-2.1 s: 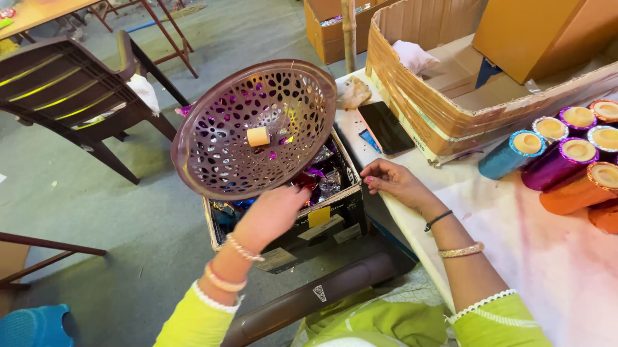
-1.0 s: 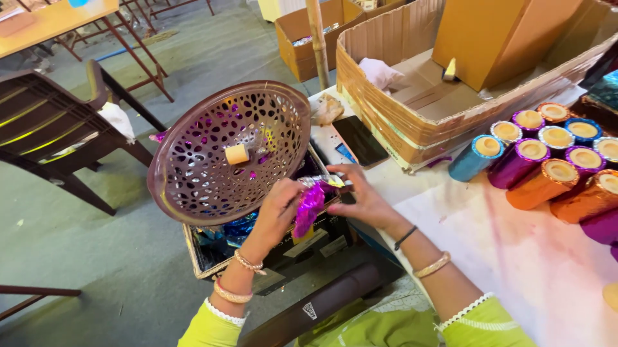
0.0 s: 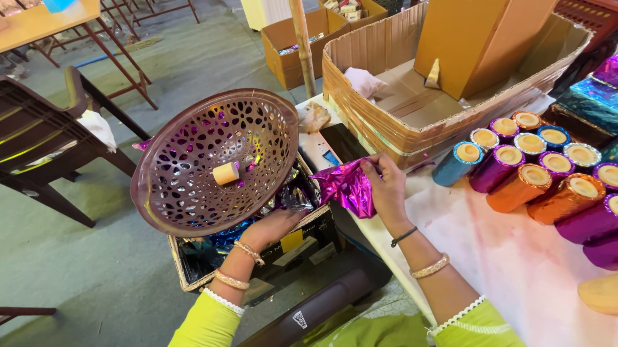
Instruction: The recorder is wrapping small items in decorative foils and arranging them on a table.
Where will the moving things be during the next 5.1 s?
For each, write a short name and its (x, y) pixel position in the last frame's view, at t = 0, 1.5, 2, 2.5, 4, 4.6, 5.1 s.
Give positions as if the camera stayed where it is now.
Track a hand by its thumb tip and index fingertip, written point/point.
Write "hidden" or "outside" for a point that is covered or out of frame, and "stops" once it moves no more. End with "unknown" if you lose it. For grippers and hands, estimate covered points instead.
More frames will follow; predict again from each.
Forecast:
magenta and silver foil sheet: (348, 187) hidden (595, 316) (584, 329) outside outside outside
cream cylinder: (600, 294) (600, 294) (600, 294) (600, 294) (600, 294) (600, 294) (599, 323)

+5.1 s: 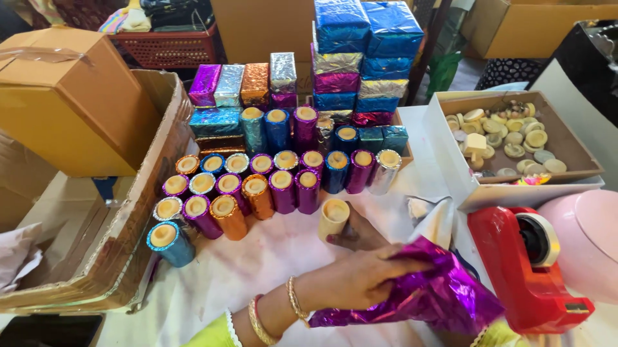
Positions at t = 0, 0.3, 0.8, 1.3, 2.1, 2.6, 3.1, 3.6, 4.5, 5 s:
magenta and silver foil sheet: (425, 289) (384, 271) (362, 260) (355, 259) (343, 256) (349, 256) (349, 253) (348, 255) (355, 259) (359, 258)
cream cylinder: (334, 220) (387, 177) (393, 192) (354, 231) (348, 231) (356, 239) (353, 229) (350, 227) (352, 229) (355, 226)
left hand: (389, 290)/(433, 268) (363, 265)/(393, 235) (346, 237)/(341, 202) (331, 222)/(340, 200) (339, 224)/(343, 204) (342, 260)/(352, 223) (341, 235)/(333, 215) (338, 231)/(322, 188) (325, 220)/(325, 214) (329, 242)/(335, 213)
right hand: (336, 232)/(339, 197) (389, 188)/(395, 160) (398, 206)/(395, 172) (360, 251)/(354, 215) (349, 248)/(355, 219) (365, 213)/(374, 188) (366, 208)/(370, 200) (369, 237)/(359, 197) (359, 239)/(350, 211) (356, 234)/(354, 202)

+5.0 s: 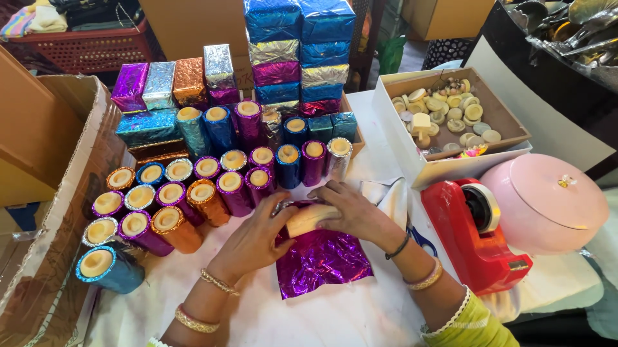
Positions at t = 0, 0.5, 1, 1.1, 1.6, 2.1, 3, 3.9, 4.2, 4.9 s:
left hand: (290, 239)/(294, 209) (296, 239)/(295, 204) (294, 235)/(297, 197) (293, 234)/(297, 196) (290, 231)/(288, 195) (288, 227)/(286, 212) (289, 238)/(298, 228) (280, 232)/(283, 218) (279, 230)/(280, 219) (307, 241)/(301, 219)
right hand: (317, 228)/(313, 196) (322, 224)/(318, 194) (323, 219)/(318, 190) (323, 219)/(317, 191) (329, 211)/(328, 204) (330, 213)/(330, 209) (341, 198)/(344, 190) (329, 218)/(319, 198) (329, 221)/(318, 199) (335, 235)/(321, 205)

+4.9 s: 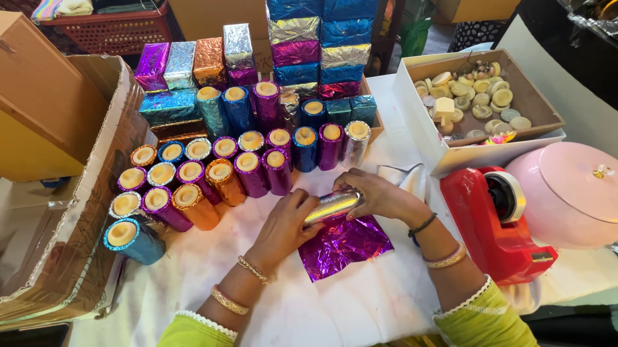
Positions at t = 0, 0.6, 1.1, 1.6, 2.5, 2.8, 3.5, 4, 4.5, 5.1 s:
magenta and silver foil sheet: (341, 234) (344, 233) (346, 234) (347, 233) (339, 218) (339, 216) (330, 209) (328, 207) (327, 208) (323, 209)
left hand: (322, 226)/(317, 203) (323, 231)/(322, 217) (322, 235)/(326, 228) (319, 240)/(329, 237) (315, 247)/(321, 230) (328, 246)/(323, 233) (321, 223)/(315, 219) (319, 218)/(313, 216) (318, 216)/(312, 214) (307, 210)/(301, 204)
right hand: (351, 221)/(337, 191) (356, 219)/(339, 192) (361, 224)/(346, 194) (362, 224)/(350, 197) (354, 218)/(343, 194) (354, 218)/(343, 195) (346, 228)/(344, 213) (345, 210)/(346, 204) (337, 216)/(336, 203) (336, 209)/(337, 204)

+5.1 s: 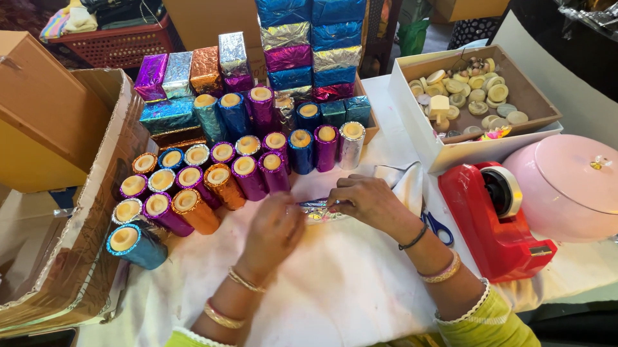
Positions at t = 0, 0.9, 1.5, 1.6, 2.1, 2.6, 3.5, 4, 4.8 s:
magenta and silver foil sheet: (320, 210) (326, 208) (325, 208) (327, 207) (335, 205) (340, 205) stops
left hand: (304, 212)/(297, 205) (312, 225)/(317, 218) (309, 224)/(327, 211) stops
right hand: (333, 210)/(334, 205) (345, 214)/(349, 209) (344, 209)/(342, 202) (345, 207)/(341, 197) (361, 203)/(362, 187) (362, 185)/(362, 175) (355, 186)/(357, 172) (358, 179)/(360, 170) (363, 177)/(368, 172)

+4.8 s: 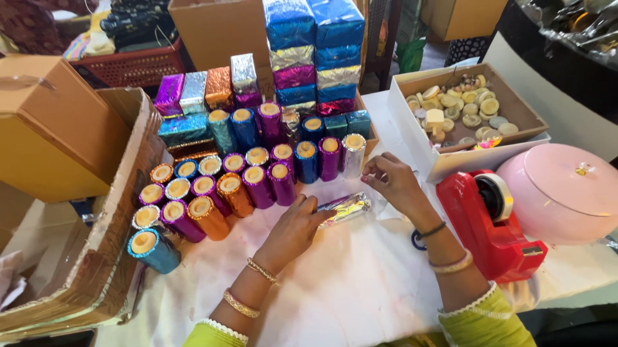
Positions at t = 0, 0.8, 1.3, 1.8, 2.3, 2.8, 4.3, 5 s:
magenta and silver foil sheet: (341, 208) (334, 216) (331, 217) (334, 216) (334, 215) (331, 215) (326, 217) (324, 217)
left hand: (315, 223)/(334, 212) (324, 224)/(333, 215) (325, 225)/(333, 216) (327, 224)/(335, 215) (327, 222)/(335, 213) (328, 220)/(336, 209) (327, 216)/(333, 177) (326, 219)/(332, 182)
right hand: (363, 180)/(367, 174) (531, 247)/(541, 244) (540, 240)/(548, 243) (550, 261)/(564, 255) (544, 265)/(544, 270) (399, 258)/(406, 251) (338, 203)/(341, 203) (334, 200)/(333, 187)

